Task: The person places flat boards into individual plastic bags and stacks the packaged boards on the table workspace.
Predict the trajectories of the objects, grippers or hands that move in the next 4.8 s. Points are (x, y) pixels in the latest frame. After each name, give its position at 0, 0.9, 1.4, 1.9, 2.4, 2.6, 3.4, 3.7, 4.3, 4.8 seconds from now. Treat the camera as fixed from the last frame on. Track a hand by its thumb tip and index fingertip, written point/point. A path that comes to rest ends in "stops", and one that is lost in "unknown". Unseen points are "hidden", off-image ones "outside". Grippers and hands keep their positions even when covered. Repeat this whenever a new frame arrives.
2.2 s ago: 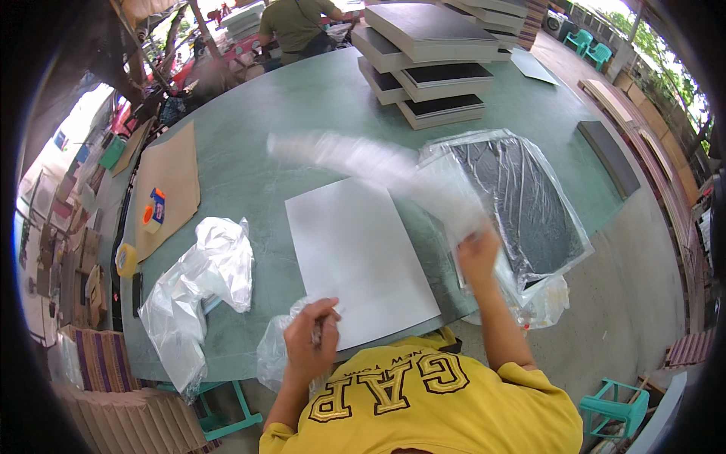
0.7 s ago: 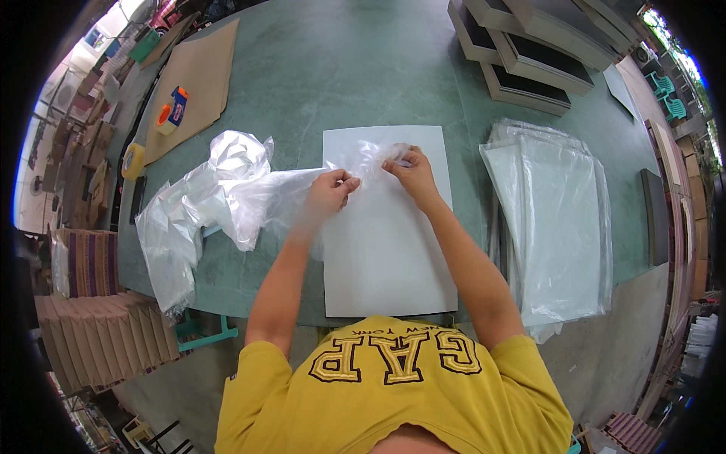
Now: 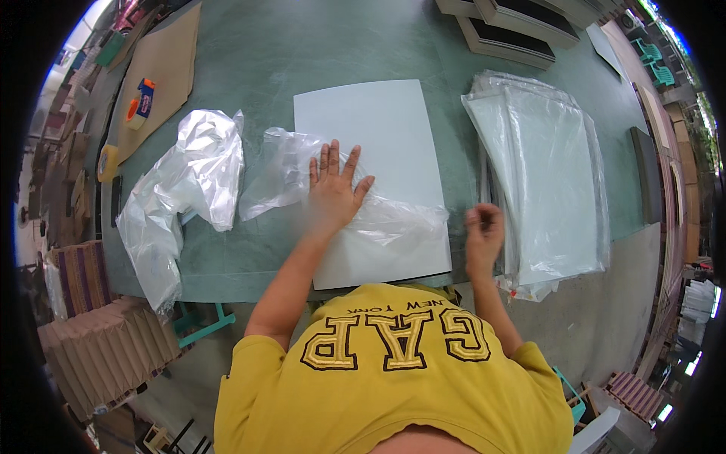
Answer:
white and black flat board: (372, 182) (372, 182) (372, 182) (372, 182) (372, 182) (372, 182) (372, 182) (360, 178) (342, 187) (355, 193)
clear plastic bag: (335, 193) (344, 206) (347, 177) (406, 238) (415, 196) (383, 176) (370, 98) (364, 85) (352, 44) (364, 111)
left hand: (369, 180)/(356, 150) (367, 198)/(364, 189) (295, 168)/(283, 163) (368, 168)/(378, 185) (395, 278)/(379, 281) (324, 212)/(321, 210) (297, 107)/(302, 93) (293, 103)/(295, 90) (243, 77)/(257, 74) (314, 184)/(311, 167)
right hand: (462, 217)/(466, 211) (440, 214)/(439, 222) (446, 195)/(439, 199) (445, 202)/(433, 205) (431, 234)/(430, 217) (463, 222)/(463, 205) (442, 96)/(432, 80) (441, 75)/(435, 63) (467, 55)/(449, 54) (433, 153)/(442, 131)

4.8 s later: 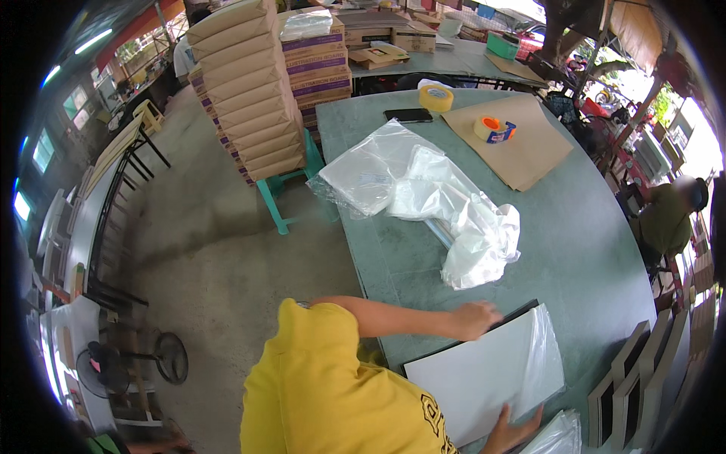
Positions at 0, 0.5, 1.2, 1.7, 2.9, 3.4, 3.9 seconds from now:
white and black flat board: (488, 375) (486, 368) (479, 378) (543, 397) outside outside outside
clear plastic bag: (541, 358) (528, 345) (481, 379) (542, 395) outside stops
clear plastic bag: hidden hidden hidden hidden (492, 231) (472, 345) (466, 361)
left hand: (480, 337)/(491, 329) (504, 313)/(510, 313) (396, 350)/(410, 352) (465, 424)/(461, 437) (496, 196)/(492, 196) (467, 406)/(471, 400) (474, 372)/(493, 360)
right hand: (520, 412)/(535, 410) (514, 404)/(531, 389) outside/(436, 452) (493, 449)/(509, 449) outside (490, 385)/(482, 376) (485, 410)/(480, 406)

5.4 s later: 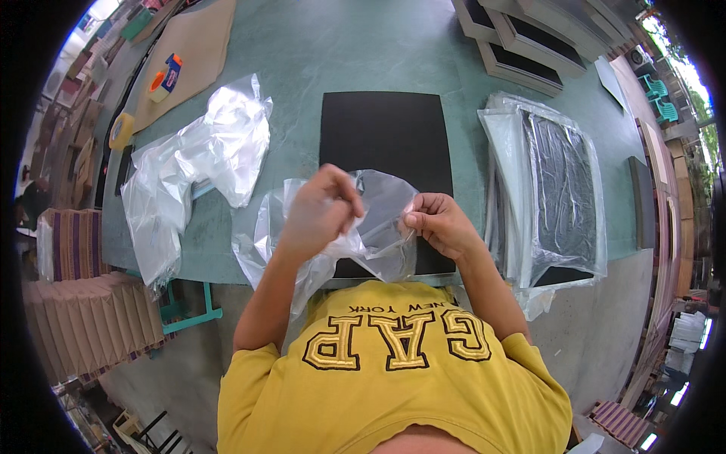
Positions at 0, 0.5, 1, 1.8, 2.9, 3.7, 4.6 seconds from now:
black and white flat board: (386, 165) (386, 165) (386, 165) (386, 165) (386, 165) (386, 165) (391, 186)
clear plastic bag: (340, 227) (321, 206) (396, 218) (437, 223) (400, 177) (378, 109) (383, 151)
left hand: (344, 206)/(347, 206) (286, 176)/(284, 180) (409, 185)/(406, 186) (413, 233)/(414, 225) (326, 256)/(317, 248) (307, 103)/(321, 87) (327, 204)/(322, 189)
right hand: (408, 212)/(406, 218) (443, 195)/(439, 204) (448, 180)/(440, 163) (470, 243)/(437, 216) (460, 124)/(459, 110) (449, 107)/(434, 95) (428, 220)/(443, 203)

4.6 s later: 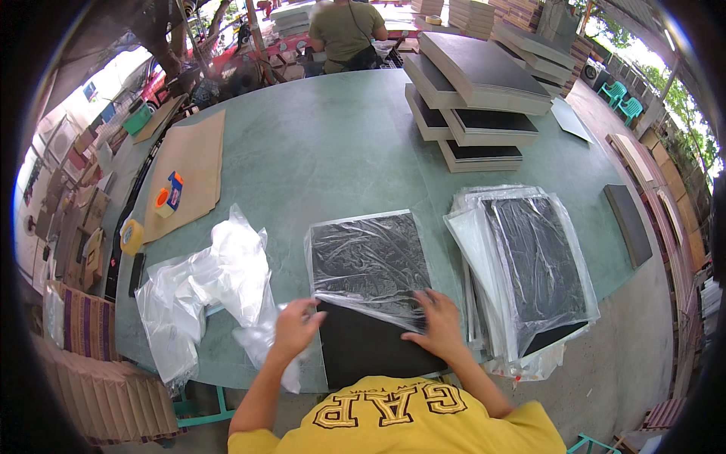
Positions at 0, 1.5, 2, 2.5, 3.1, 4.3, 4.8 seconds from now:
black and white flat board: (374, 301) (400, 240) (370, 289) (550, 234) (541, 266) stops
clear plastic bag: (368, 267) (396, 236) (369, 288) (549, 233) (541, 266) stops
clear plastic bag: (269, 346) (302, 356) (294, 362) (294, 362) (242, 314) (339, 305) (344, 286)
left hand: (323, 321)/(318, 308) (339, 372)/(350, 372) (306, 292)/(332, 296) (333, 322)/(333, 318) (188, 284)/(184, 278) (306, 257)/(317, 254) (304, 240)/(304, 238)
right hand: (414, 322)/(424, 305) (465, 297)/(462, 279) (417, 353)/(413, 319) (587, 299)/(582, 295) (581, 311)/(592, 304) (393, 360)/(376, 339) (383, 317)/(382, 313)

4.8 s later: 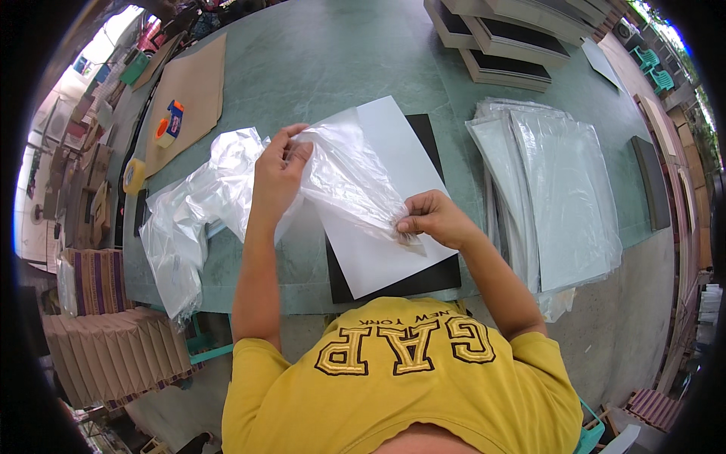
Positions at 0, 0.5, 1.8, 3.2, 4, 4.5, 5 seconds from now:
white and black flat board: (377, 193) (377, 193) (377, 193) (377, 193) (386, 184) (414, 199) (391, 198)
clear plastic bag: (352, 187) (409, 190) (370, 203) (337, 142) (368, 114) (414, 158) (391, 167)
left hand: (306, 137)/(307, 136) (273, 226)/(274, 236) (358, 212)/(358, 201) (275, 157)/(275, 153) (286, 164)/(294, 158) (358, 233)/(346, 219) (323, 230)/(322, 211)
right hand: (396, 226)/(395, 223) (518, 165)/(501, 161) (385, 206)/(381, 171) (408, 131)/(395, 117) (457, 99)/(445, 107) (431, 212)/(437, 195) (466, 204)/(465, 178)

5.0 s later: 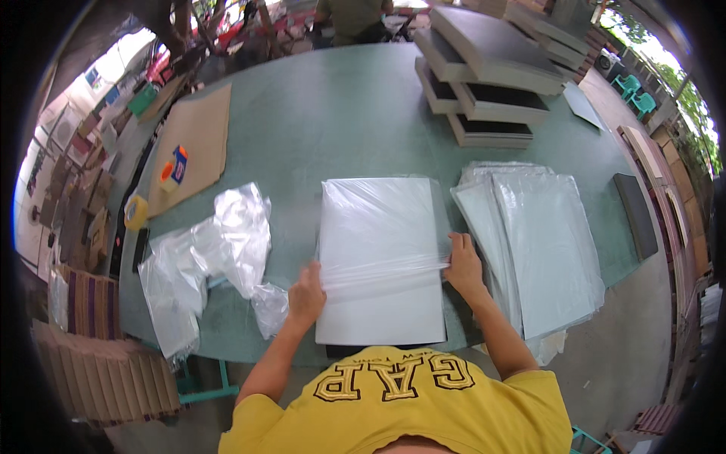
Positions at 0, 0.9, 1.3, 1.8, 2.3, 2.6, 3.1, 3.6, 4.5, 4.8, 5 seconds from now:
white and black flat board: (380, 261) (464, 202) (541, 245) (533, 245) stops
clear plastic bag: (380, 233) (465, 204) (541, 245) (533, 245) stops
clear plastic bag: (270, 309) (363, 311) (297, 309) (293, 304) (324, 283) (328, 292) (323, 290) (317, 293) (327, 295) (316, 288) (302, 266)
left hand: (316, 290)/(316, 271) (347, 336)/(366, 322) (207, 302)/(211, 289) (369, 244)/(371, 234) (368, 269)/(364, 254) (370, 271)/(359, 253) (382, 283)/(376, 288) (356, 282)/(355, 286) (273, 249)/(276, 258) (284, 259)/(285, 265) (281, 249)/(270, 236)
right hand: (451, 264)/(450, 240) (511, 263)/(527, 245) (569, 301)/(577, 302) (414, 263)/(388, 265) (379, 297)/(384, 299) (393, 288)/(402, 286) (385, 268)/(387, 275) (391, 263)/(393, 276) (377, 251)/(376, 254) (406, 227)/(398, 246) (373, 239)/(370, 242)

